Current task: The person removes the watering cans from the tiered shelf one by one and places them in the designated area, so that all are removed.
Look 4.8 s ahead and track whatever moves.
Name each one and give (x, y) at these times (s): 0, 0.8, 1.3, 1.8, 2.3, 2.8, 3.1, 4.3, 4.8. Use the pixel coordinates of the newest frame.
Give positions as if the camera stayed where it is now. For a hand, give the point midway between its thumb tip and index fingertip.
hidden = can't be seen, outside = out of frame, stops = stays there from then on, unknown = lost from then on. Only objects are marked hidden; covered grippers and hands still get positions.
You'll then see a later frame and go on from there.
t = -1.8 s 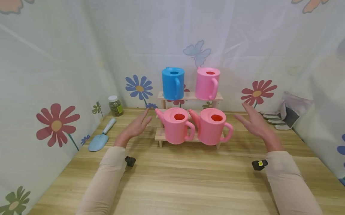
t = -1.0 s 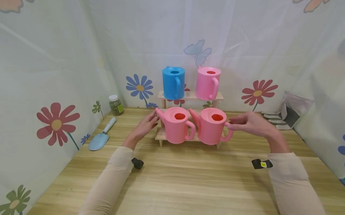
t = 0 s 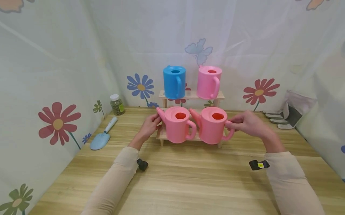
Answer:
coral pink watering can: (212, 126) (248, 109) (251, 111) (236, 114) (228, 115) stops
right hand: (220, 126) (266, 110) (260, 111) (239, 113) (230, 113) (229, 112) (233, 109) (187, 124) (184, 122)

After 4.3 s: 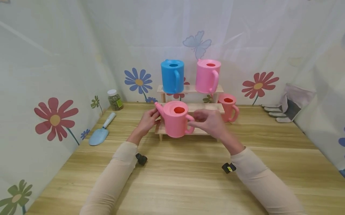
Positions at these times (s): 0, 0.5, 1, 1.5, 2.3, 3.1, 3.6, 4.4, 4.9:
coral pink watering can: (176, 119) (175, 120) (176, 120) (178, 115) (225, 86) (260, 91) (247, 105) (242, 110) (248, 106)
right hand: (186, 119) (183, 117) (183, 116) (188, 112) (242, 85) (268, 89) (251, 103) (246, 107) (251, 97)

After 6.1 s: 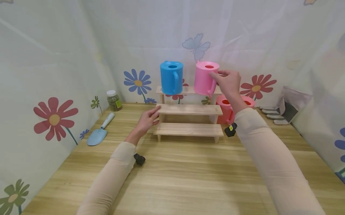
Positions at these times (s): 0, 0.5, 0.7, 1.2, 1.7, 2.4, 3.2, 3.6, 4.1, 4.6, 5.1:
light pink watering can: (206, 78) (206, 78) (209, 79) (228, 89) (235, 104) (242, 120) (233, 126) (233, 126) stops
right hand: (209, 72) (211, 74) (214, 76) (237, 89) (245, 105) (251, 118) (240, 126) (238, 125) (238, 124) (237, 123) (234, 105)

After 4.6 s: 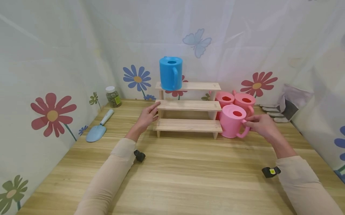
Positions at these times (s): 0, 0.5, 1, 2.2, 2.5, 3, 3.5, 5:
blue watering can: (171, 73) (171, 73) (171, 73) (170, 73) (170, 73) (183, 71) (220, 76) (263, 121)
right hand: (237, 121) (234, 103) (194, 83) (170, 71) (171, 71) (186, 70) (226, 76) (274, 120)

